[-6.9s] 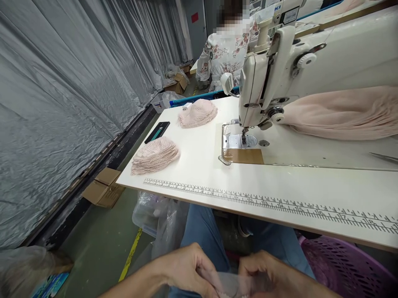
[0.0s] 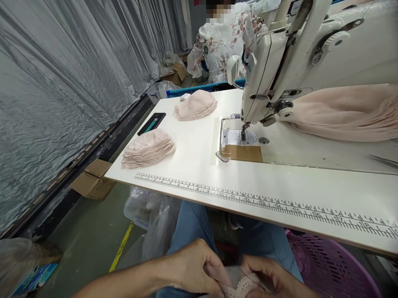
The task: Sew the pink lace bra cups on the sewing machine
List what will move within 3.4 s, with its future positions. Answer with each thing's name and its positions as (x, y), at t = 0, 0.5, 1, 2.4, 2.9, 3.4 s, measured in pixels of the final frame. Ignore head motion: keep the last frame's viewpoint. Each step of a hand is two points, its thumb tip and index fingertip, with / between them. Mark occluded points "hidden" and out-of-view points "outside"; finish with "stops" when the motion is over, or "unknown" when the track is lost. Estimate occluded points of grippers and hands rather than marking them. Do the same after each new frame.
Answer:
left hand: outside/(232, 291) outside/(227, 288) (235, 297)/(232, 290) outside/(231, 291) outside/(225, 289) outside/(226, 288)

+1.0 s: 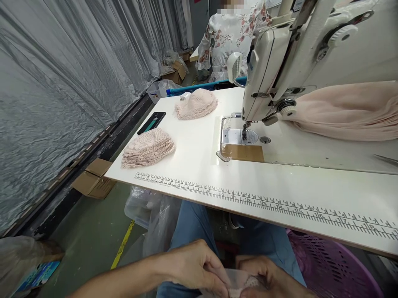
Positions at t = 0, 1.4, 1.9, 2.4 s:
right hand: outside (254, 297)/outside unknown

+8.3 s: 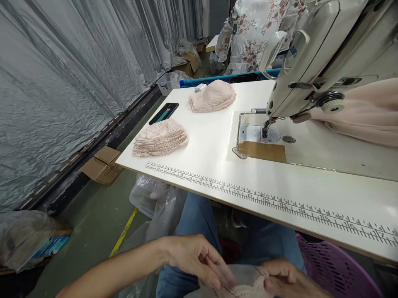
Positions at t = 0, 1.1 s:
pink lace bra cup: (241, 284) (232, 269)
left hand: (221, 294)/(238, 284) (220, 273)/(224, 265)

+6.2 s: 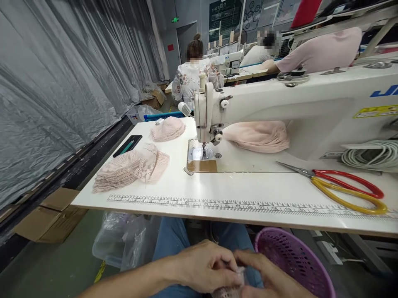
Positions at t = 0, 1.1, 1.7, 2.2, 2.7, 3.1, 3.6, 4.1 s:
pink lace bra cup: (229, 286) (218, 283) (219, 281) (217, 279) (214, 282) (213, 280) (215, 273) (229, 181)
left hand: (243, 280)/(236, 285) (205, 281)/outside outside/(210, 297) outside/(210, 295) (207, 278)/(211, 292) outside outside/(200, 294) (218, 190)/(212, 190)
right hand: outside/(232, 266) (223, 269)/(235, 292) (215, 271)/(234, 286) unknown

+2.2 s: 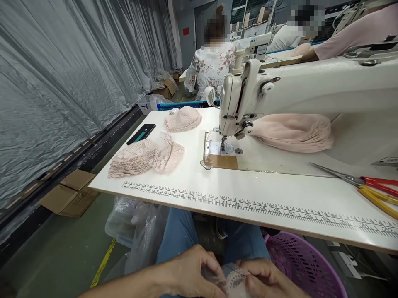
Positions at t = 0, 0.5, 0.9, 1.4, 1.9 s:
pink lace bra cup: (235, 282) (232, 284) (232, 283) (232, 275) (252, 181)
left hand: outside/(225, 296) (228, 281)/(226, 293) outside outside/(215, 294) (238, 189)/(231, 188)

